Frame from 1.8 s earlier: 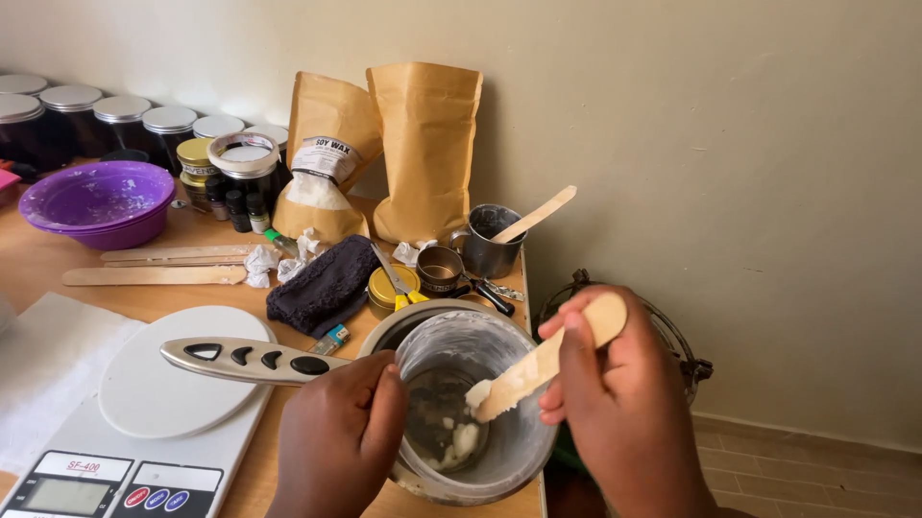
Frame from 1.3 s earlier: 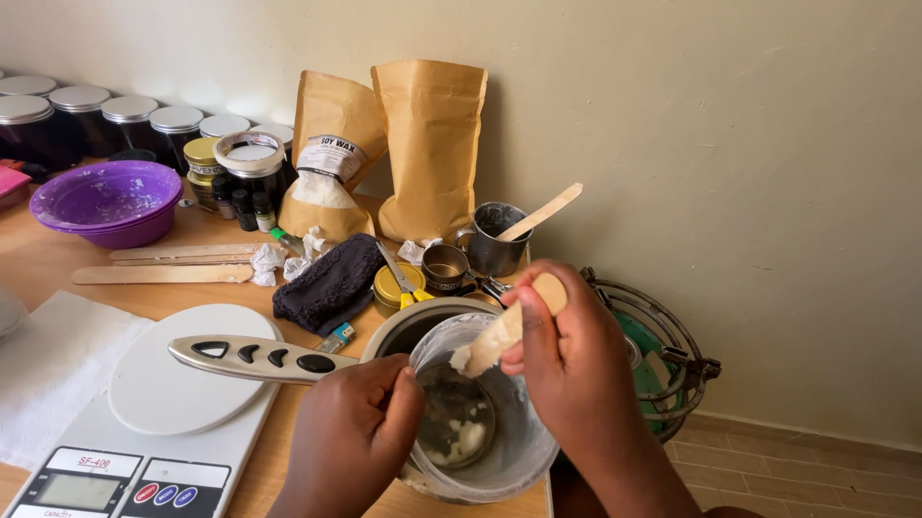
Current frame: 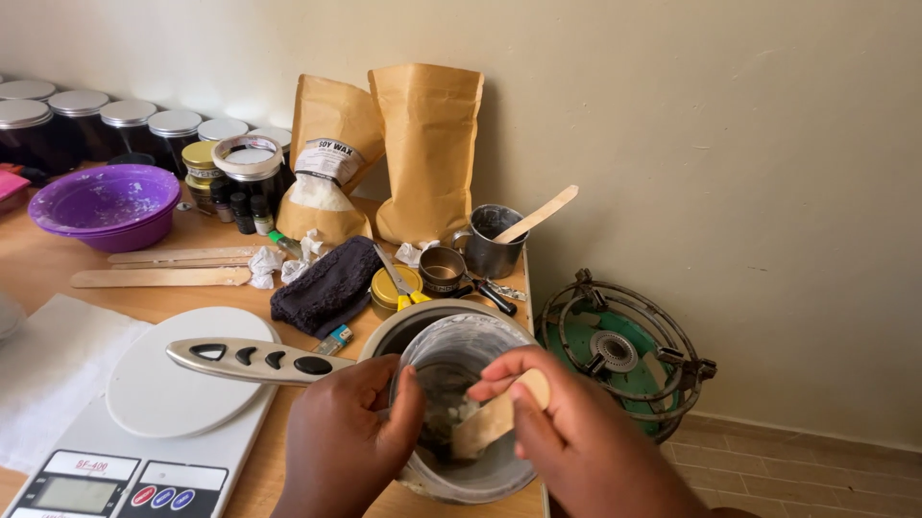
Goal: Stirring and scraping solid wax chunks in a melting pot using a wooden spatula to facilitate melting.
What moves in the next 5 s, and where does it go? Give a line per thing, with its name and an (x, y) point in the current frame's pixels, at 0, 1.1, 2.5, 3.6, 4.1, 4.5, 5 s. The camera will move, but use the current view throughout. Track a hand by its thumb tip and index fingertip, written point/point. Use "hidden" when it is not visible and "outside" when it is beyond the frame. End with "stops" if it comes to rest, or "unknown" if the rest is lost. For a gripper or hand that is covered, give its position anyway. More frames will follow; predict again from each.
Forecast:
wooden spatula stick: (500, 414) (606, 290) (578, 338) (578, 302) (498, 293) (561, 349) (446, 326)
right hand: (512, 393)/(480, 387) (667, 238)/(661, 248) (619, 286)/(600, 296) (628, 247)/(608, 255) (544, 240)/(526, 250) (596, 296)/(582, 307) (465, 304)/(453, 316)

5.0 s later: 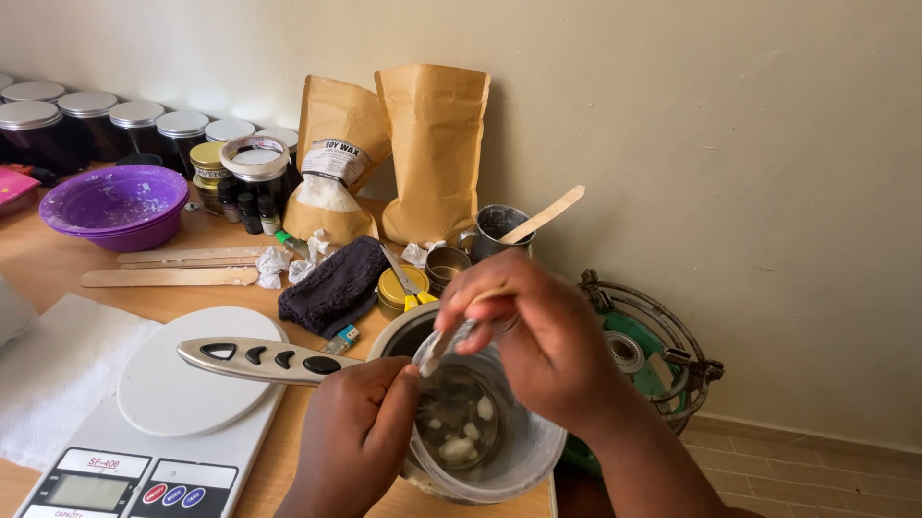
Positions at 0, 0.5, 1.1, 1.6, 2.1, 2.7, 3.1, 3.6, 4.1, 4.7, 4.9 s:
wooden spatula stick: (458, 325) (502, 385) (535, 387) (490, 413) (507, 379) (528, 383) (524, 419) (486, 410) (525, 381) (519, 361) (524, 339)
right hand: (478, 304)/(465, 315) (528, 375)/(520, 383) (537, 395)/(508, 389) (513, 391)/(505, 399) (527, 370)/(501, 366) (552, 380)/(518, 375) (538, 396)/(520, 399) (514, 389)/(476, 396) (548, 398)/(526, 392) (530, 340)/(521, 337) (532, 310)/(522, 311)

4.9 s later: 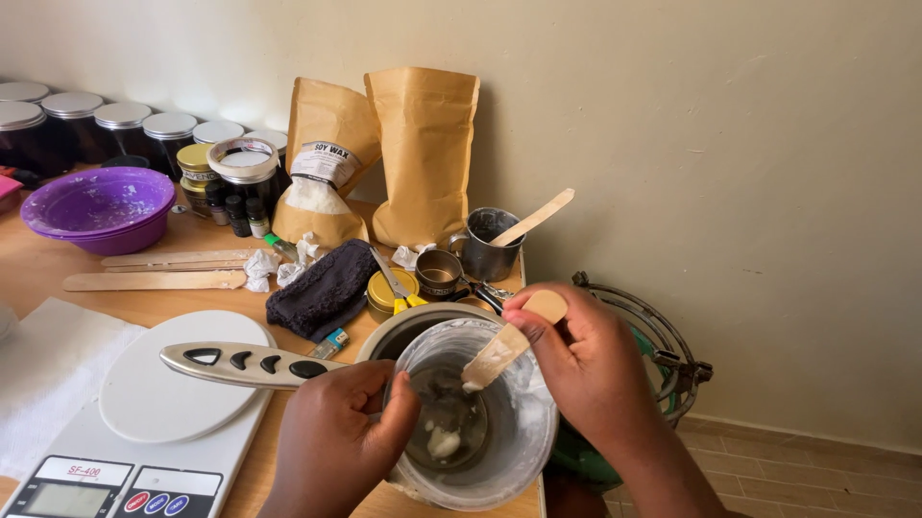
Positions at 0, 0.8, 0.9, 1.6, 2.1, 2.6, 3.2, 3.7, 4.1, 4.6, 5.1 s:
wooden spatula stick: (511, 341) (619, 319) (602, 337) (570, 352) (579, 302) (670, 278) (561, 300) (652, 277) (518, 353) (504, 321) (617, 262)
right hand: (519, 312)/(510, 313) (666, 296)/(654, 298) (653, 321)/(634, 321) (629, 314)/(621, 322) (619, 264)/(614, 269) (722, 248)/(728, 238) (592, 238)/(602, 252) (721, 207)/(729, 232) (576, 275)/(553, 267) (549, 266)/(541, 263) (683, 215)/(684, 211)

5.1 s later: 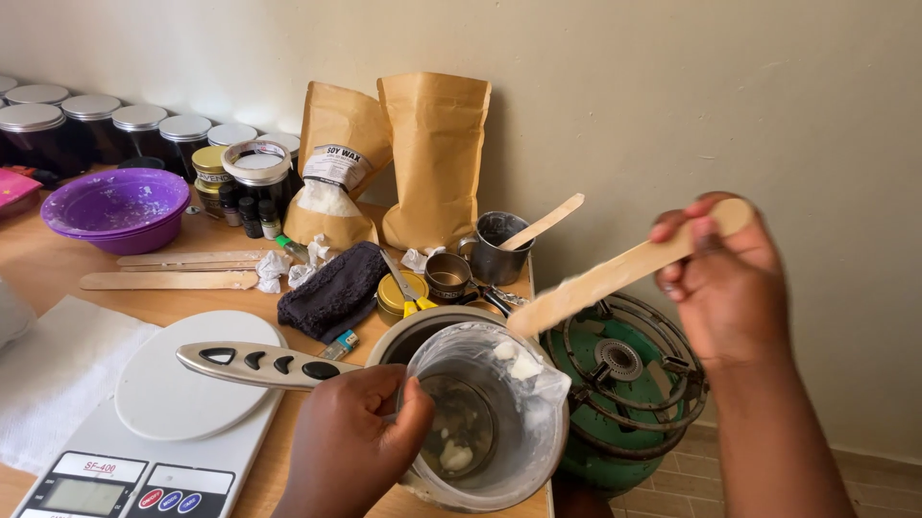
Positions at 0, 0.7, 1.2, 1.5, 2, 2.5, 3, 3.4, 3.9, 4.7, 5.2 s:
wooden spatula stick: (628, 268) (496, 340) (515, 317) (591, 269) (625, 348) (580, 323) (555, 310) (573, 337) (545, 294) (557, 295) (547, 303)
right hand: (696, 222)/(696, 218) (524, 260)/(517, 272) (539, 255)/(538, 264) (644, 206)/(640, 217) (680, 298)/(674, 298) (628, 285)/(629, 282) (612, 256)/(604, 257) (584, 313)/(591, 289) (554, 259)/(552, 260) (568, 260)/(566, 273) (564, 261)/(549, 273)

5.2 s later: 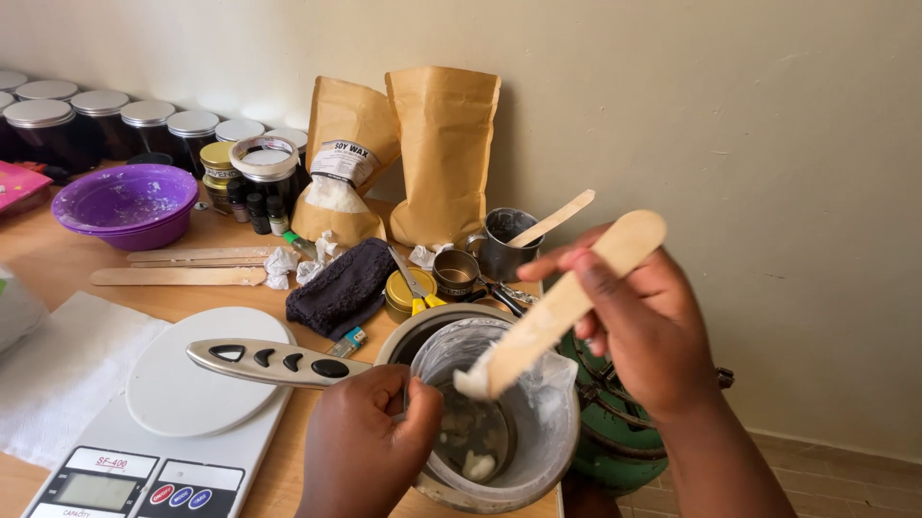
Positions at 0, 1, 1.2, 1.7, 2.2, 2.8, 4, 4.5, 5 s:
wooden spatula stick: (562, 305) (506, 392) (515, 382) (574, 323) (522, 313) (470, 336) (503, 344) (467, 344) (510, 372)
left hand: (419, 389)/(388, 430) (417, 391)/(385, 429) (417, 388)/(384, 431) (417, 388)/(383, 432) (425, 398)/(389, 430) (425, 396)/(392, 432) (436, 402)/(406, 438) (427, 388)/(402, 432) (414, 385)/(393, 430)
right hand: (580, 262)/(564, 274) (502, 299)/(461, 287) (577, 268)/(538, 257) (693, 197)/(651, 208) (628, 200)/(591, 212) (555, 255)/(524, 283) (596, 243)/(571, 242) (569, 263)/(528, 292) (578, 252)/(548, 291)

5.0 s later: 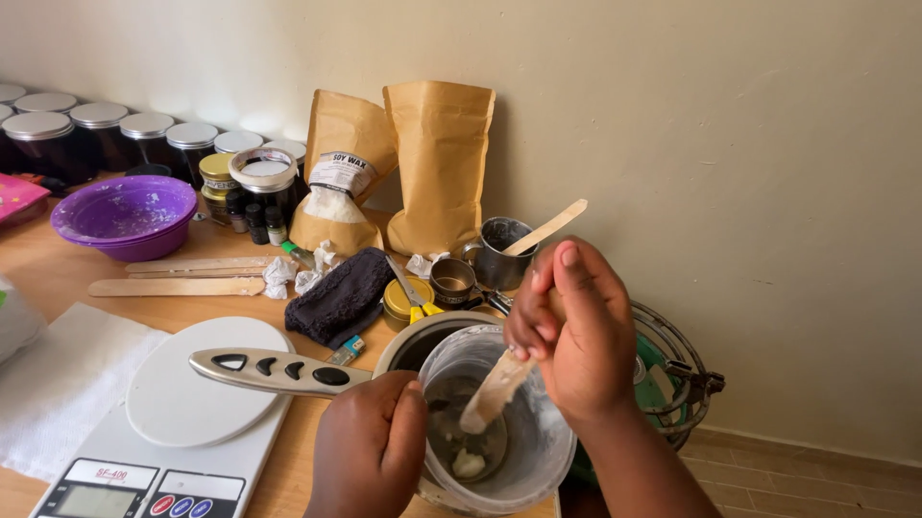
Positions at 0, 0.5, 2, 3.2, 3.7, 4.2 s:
wooden spatula stick: (507, 374) (502, 352) (503, 441) (513, 422) (506, 414) (532, 380)
left hand: (414, 389)/(394, 433) (420, 385)/(393, 432) (420, 398)/(399, 438) (432, 394)/(402, 438) stops
right hand: (570, 259)/(543, 296) (570, 259)/(545, 310) (505, 420)/(516, 374) (525, 390)/(509, 402) (506, 415)/(484, 412) (555, 354)/(546, 358)

